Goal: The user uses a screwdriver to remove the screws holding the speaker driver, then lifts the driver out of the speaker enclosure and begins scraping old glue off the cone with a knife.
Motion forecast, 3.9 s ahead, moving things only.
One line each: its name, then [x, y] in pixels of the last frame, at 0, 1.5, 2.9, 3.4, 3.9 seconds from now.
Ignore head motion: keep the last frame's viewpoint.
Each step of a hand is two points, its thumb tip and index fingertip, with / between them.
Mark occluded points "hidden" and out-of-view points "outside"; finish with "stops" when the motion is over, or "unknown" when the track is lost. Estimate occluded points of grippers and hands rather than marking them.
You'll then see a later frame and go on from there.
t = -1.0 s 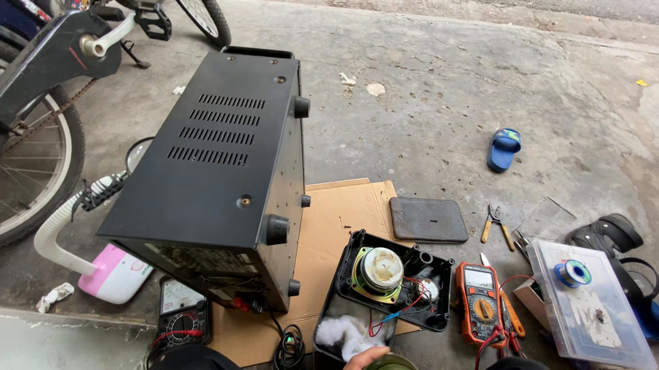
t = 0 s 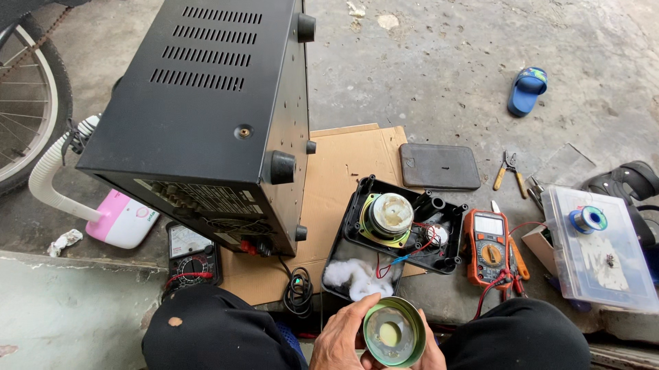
round green metal speaker magnet cover: [393, 332] [387, 336] [387, 309] [392, 306] [487, 252]
left hand: [370, 362]/[377, 295] outside/[370, 296] [383, 316]/[371, 281] [372, 306]/[374, 287] [382, 277]/[359, 237]

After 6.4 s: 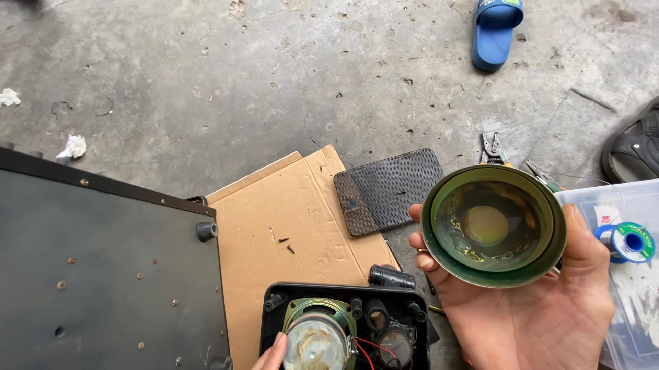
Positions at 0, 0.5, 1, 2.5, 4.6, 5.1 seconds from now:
round green metal speaker magnet cover: [492, 226] [499, 255] [458, 273] [407, 284] outside outside
right hand: [567, 211]/[485, 180] [546, 251]/[460, 208] [507, 272]/[430, 230] [465, 272]/[390, 239] outside outside

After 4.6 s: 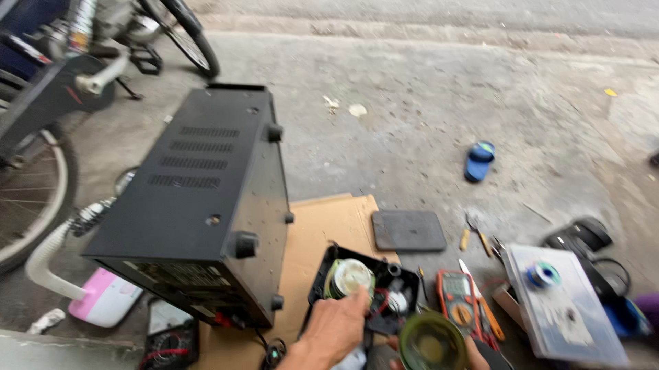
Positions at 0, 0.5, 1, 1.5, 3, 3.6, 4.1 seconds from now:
round green metal speaker magnet cover: [433, 345] outside outside outside outside outside outside
left hand: [355, 314]/[364, 291] outside/[336, 365] outside outside outside outside outside
right hand: [464, 329]/[417, 322] outside outside outside outside outside outside

